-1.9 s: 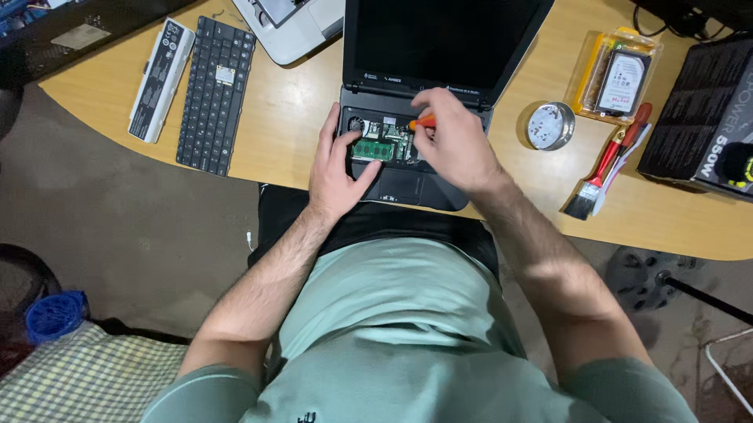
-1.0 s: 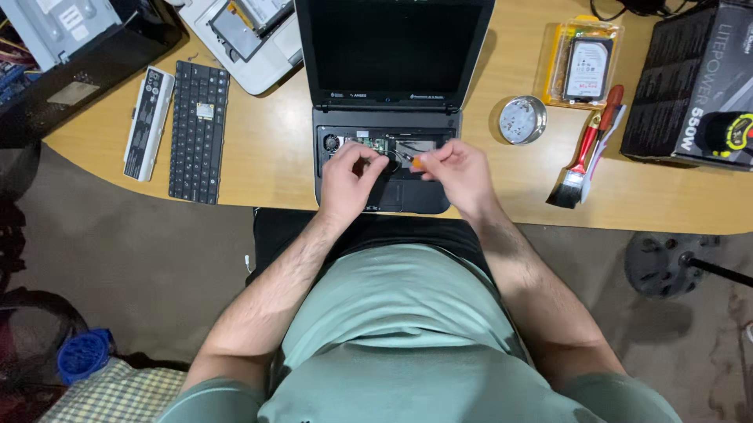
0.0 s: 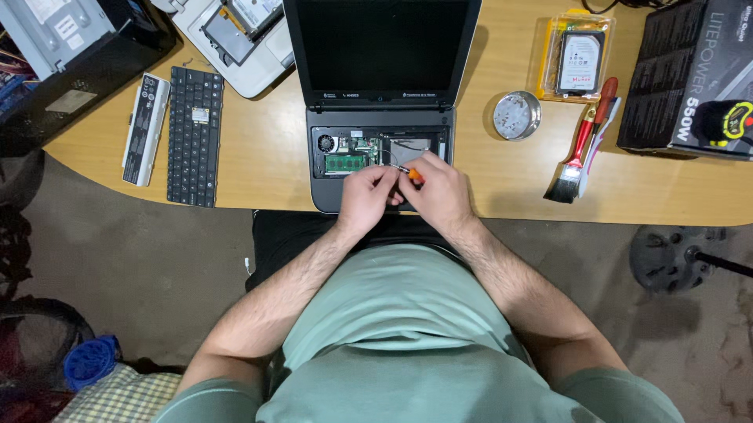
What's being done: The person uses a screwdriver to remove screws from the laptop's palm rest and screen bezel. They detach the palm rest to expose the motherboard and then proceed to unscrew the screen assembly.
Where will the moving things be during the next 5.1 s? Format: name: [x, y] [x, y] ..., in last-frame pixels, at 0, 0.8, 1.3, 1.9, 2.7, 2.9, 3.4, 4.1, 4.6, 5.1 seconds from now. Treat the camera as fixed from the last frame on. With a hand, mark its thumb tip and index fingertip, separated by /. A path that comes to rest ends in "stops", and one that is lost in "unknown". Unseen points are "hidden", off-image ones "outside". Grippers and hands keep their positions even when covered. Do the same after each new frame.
orange-handled screwdriver: [413, 175] [532, 131] [418, 157] [328, 124] [329, 124] [331, 126] [328, 130] [330, 131] [320, 130] [315, 126]
left hand: [395, 170]/[403, 179] [361, 184]/[360, 167] [312, 157]/[302, 139] [312, 155]/[304, 135] [312, 154]/[303, 133] [315, 155]/[305, 136] stops
right hand: [401, 175]/[404, 169] [518, 129]/[528, 122] [413, 161]/[408, 147] [325, 130]/[324, 117] [326, 129]/[324, 119] [327, 131]/[326, 119] [325, 135]/[325, 123] [325, 134]/[326, 123] [318, 132]/[314, 128] [312, 127]/[320, 120]

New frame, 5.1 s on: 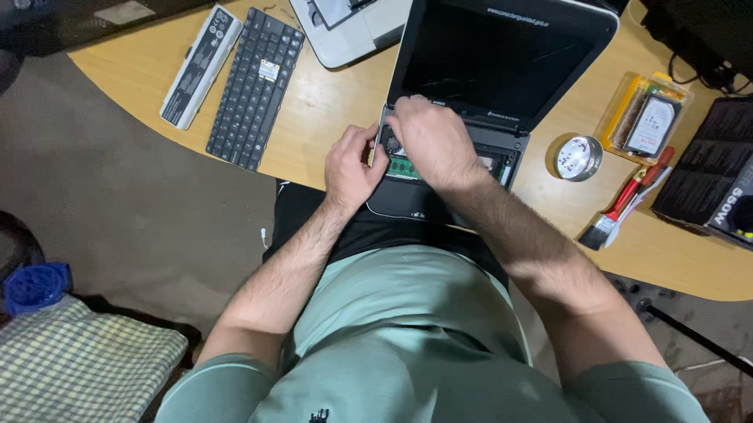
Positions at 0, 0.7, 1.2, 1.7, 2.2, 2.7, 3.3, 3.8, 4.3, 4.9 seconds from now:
orange-handled screwdriver: [397, 120] [399, 121] [396, 125] [396, 120] [401, 120] [399, 127] [403, 127] [420, 133] [433, 144] [457, 165]
tiny screw: hidden hidden hidden hidden hidden hidden hidden hidden [399, 138] [380, 140]
left hand: [379, 146]/[379, 129] [380, 148]/[379, 127] [379, 147]/[379, 127] [379, 148]/[378, 128] [379, 147]/[379, 128] [380, 147]/[378, 127] [379, 147]/[378, 128] [379, 147]/[379, 126] [394, 137]/[396, 133] [347, 114]/[357, 107]
right hand: [394, 121]/[402, 115] [397, 120]/[405, 113] [395, 124]/[395, 107] [394, 120]/[396, 112] [397, 126]/[404, 111] [397, 131]/[396, 117] [396, 133]/[398, 114] [413, 133]/[412, 124] [424, 141]/[428, 135] [453, 160]/[456, 157]

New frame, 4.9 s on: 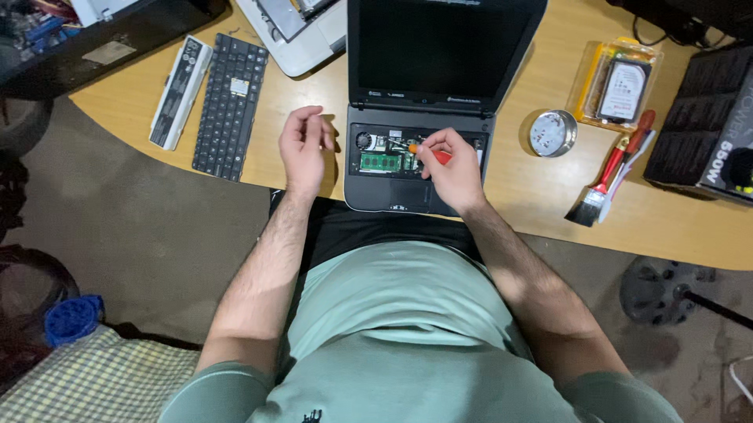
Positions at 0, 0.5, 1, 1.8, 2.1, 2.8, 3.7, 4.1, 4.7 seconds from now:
orange-handled screwdriver: [426, 153] [407, 161] [413, 164] [459, 178] [560, 149] [557, 148] [446, 168] [374, 165] [364, 170]
tiny screw: [350, 138] [338, 141] [376, 155] [443, 180] hidden hidden hidden hidden hidden
left hand: [314, 117]/[322, 109] [337, 144]/[333, 140] [369, 150]/[368, 153] [441, 187]/[449, 182] [404, 191]/[403, 194] [376, 203]/[362, 172] [371, 212]/[348, 183] stops
right hand: [422, 148]/[425, 145] [403, 157]/[404, 153] [403, 168]/[401, 155] [440, 188]/[441, 187] [546, 138]/[548, 146] [546, 140]/[563, 132] [441, 170]/[452, 151] [369, 169]/[372, 160] [362, 169]/[361, 164]

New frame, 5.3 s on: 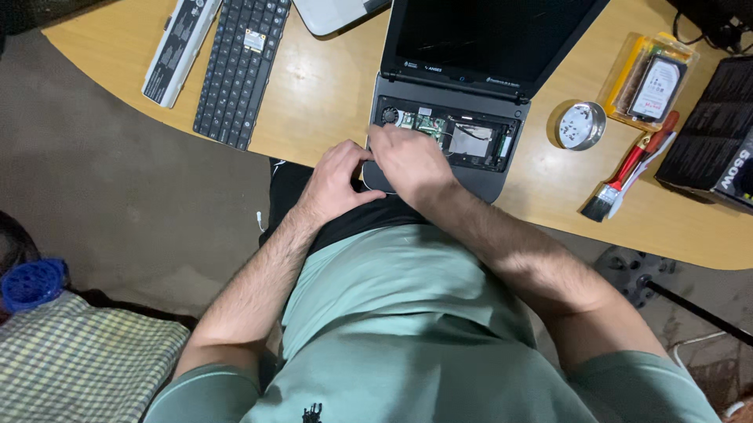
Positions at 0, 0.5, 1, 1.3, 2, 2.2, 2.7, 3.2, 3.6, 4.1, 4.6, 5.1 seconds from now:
orange-handled screwdriver: hidden hidden hidden hidden hidden hidden [382, 142] [391, 143] [404, 140] [418, 168] [445, 181] [569, 154]
tiny screw: hidden hidden hidden hidden hidden hidden hidden hidden hidden [386, 155] [420, 180] hidden
left hand: [385, 195]/[370, 161] [388, 195]/[371, 160] [388, 196]/[372, 160] [390, 195]/[370, 161] [389, 196]/[372, 160] [389, 196]/[371, 160] [390, 195]/[374, 159] [389, 194]/[373, 159] [382, 159]/[383, 143] [383, 155]/[381, 151] [413, 181]/[417, 188] [395, 164]/[398, 162]
right hand: [378, 150]/[387, 147] [363, 148]/[361, 132] [381, 144]/[391, 129] [368, 152]/[380, 134] [378, 139]/[384, 128] [370, 155]/[375, 130] [386, 140]/[380, 131] [394, 148]/[384, 126] [403, 146]/[397, 122] [428, 170]/[428, 160] [424, 183]/[426, 179] [551, 144]/[560, 138]

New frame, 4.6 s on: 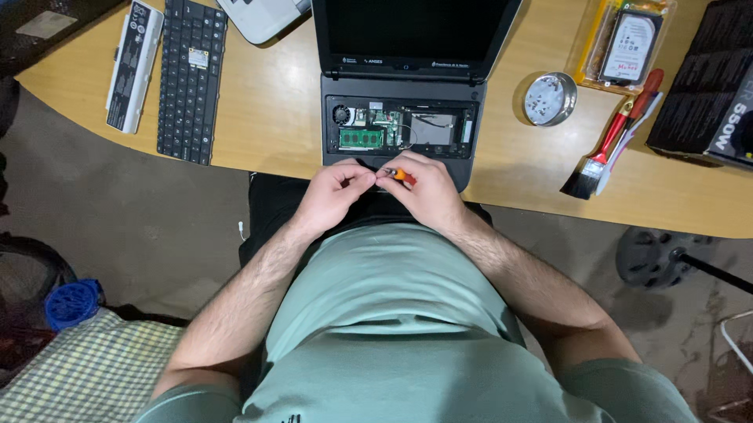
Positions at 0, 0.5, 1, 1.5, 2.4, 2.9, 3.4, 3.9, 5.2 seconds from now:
orange-handled screwdriver: [401, 175] [537, 131] [557, 131] [441, 173] [422, 173] [418, 178] [419, 177] stops
left hand: [372, 178]/[377, 185] [352, 163]/[354, 160] [362, 195]/[340, 147] [357, 196]/[349, 146] [362, 197]/[362, 155] [359, 191]/[370, 156] [369, 165]/[373, 155] [370, 169]/[375, 153] [349, 191]/[326, 135]
right hand: [381, 179]/[380, 175] [518, 123]/[526, 114] [541, 116]/[551, 123] [425, 200]/[428, 149] [419, 195]/[423, 153] [414, 191]/[423, 152] [425, 193]/[423, 151] [429, 196]/[423, 153] [423, 189]/[425, 150]

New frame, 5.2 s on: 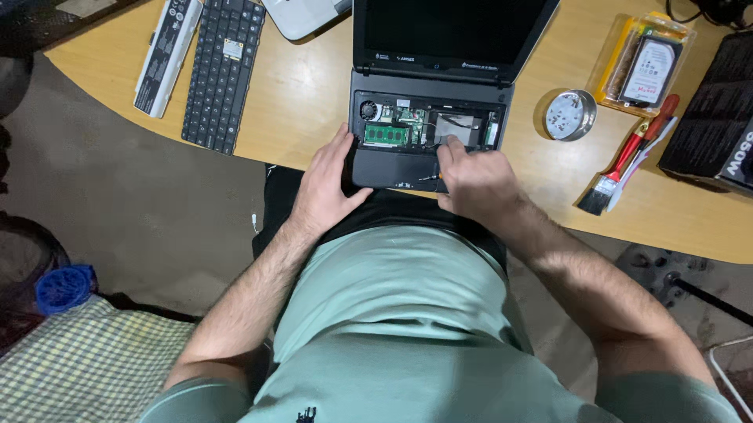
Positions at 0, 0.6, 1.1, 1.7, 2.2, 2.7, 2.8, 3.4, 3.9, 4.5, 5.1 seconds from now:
orange-handled screwdriver: [439, 176] [443, 173] [442, 173] [441, 174] [443, 173] [419, 133] [392, 114] [345, 50] [341, 48] [323, 55] [518, 111]
left hand: [369, 190]/[353, 134] [369, 187]/[348, 154] [363, 184]/[345, 168] [352, 173]/[349, 170] [351, 177]/[350, 174] [356, 181]/[350, 173] [354, 179]/[348, 169] [341, 149]/[339, 140] [340, 149]/[338, 140] [338, 150]/[333, 140] [341, 146]/[340, 141]
right hand: [442, 193]/[447, 156] [431, 200]/[448, 152] [428, 199]/[446, 149] [440, 199]/[443, 149] [441, 203]/[445, 151] [418, 139]/[412, 126] [390, 123]/[376, 101] [341, 58]/[341, 42] [335, 57]/[336, 42] [326, 70]/[319, 50] [502, 120]/[499, 103]

